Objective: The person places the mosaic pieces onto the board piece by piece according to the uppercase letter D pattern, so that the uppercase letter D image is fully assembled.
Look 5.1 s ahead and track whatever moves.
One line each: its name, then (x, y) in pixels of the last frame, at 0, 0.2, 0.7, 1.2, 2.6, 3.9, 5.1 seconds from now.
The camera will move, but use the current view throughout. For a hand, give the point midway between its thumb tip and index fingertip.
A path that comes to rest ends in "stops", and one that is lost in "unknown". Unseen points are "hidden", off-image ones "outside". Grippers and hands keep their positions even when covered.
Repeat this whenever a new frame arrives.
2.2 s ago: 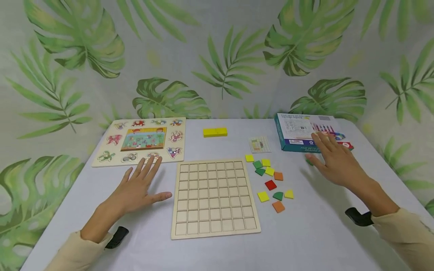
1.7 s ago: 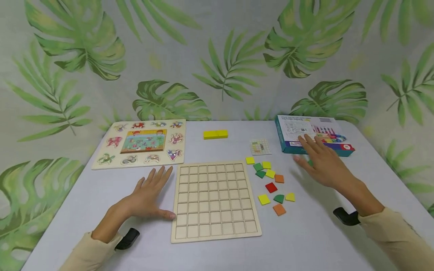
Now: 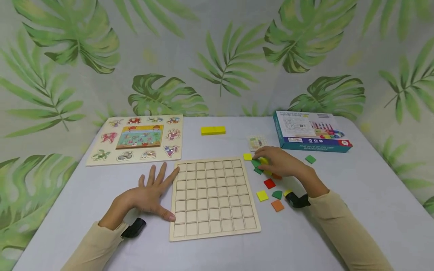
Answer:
green square tile: (256, 163) (256, 163) (257, 164) (258, 164) (222, 162) (194, 173) (193, 174)
right hand: (258, 163) (259, 164) (259, 163) (260, 163) (225, 160) (198, 169) (200, 174)

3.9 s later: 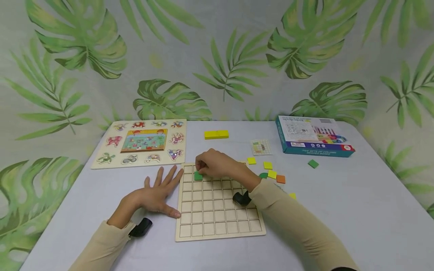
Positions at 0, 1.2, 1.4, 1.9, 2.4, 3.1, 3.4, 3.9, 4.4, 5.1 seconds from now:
right hand: (202, 172) (203, 177) (206, 178) (225, 176) (249, 173) (276, 164) (295, 162) (310, 163) (310, 167) (312, 166)

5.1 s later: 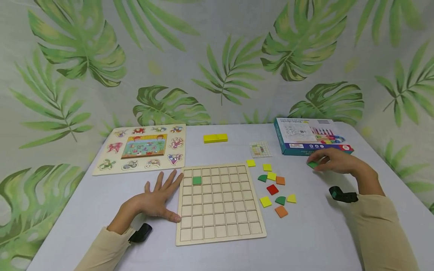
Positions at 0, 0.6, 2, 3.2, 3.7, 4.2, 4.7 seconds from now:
green square tile: (313, 165) (312, 164) (302, 163) (258, 164) (239, 163) (216, 164) (210, 171)
right hand: (311, 166) (311, 165) (301, 166) (259, 166) (240, 164) (219, 166) (212, 173)

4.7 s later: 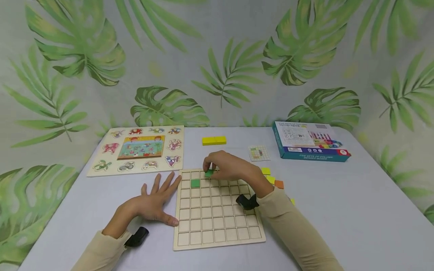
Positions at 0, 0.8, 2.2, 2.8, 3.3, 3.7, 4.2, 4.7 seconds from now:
green square tile: (209, 174) (206, 181) stops
right hand: (211, 175) (208, 183) (229, 174) (251, 169) (255, 167) (255, 167) (255, 167) (251, 166)

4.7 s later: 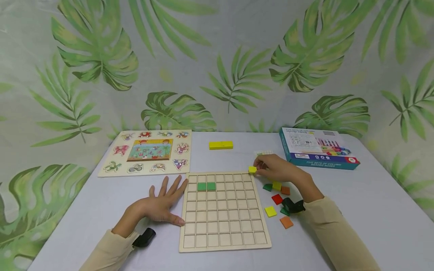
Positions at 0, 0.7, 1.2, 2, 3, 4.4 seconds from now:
yellow square tile: (252, 169) (234, 181) (223, 185) (220, 185) (225, 183) (225, 183)
right hand: (257, 170) (239, 180) (228, 185) (224, 186) (231, 180) (278, 186)

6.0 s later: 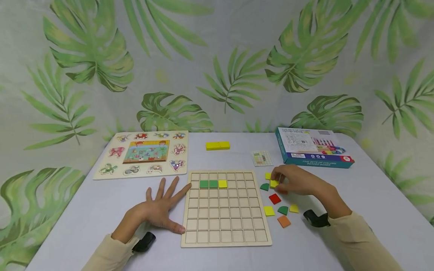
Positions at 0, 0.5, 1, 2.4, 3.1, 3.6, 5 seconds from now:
yellow square tile: (274, 184) (262, 182) (248, 182) (203, 194) stops
right hand: (275, 184) (264, 183) (250, 184) (206, 194) (206, 194) (207, 191) (262, 177)

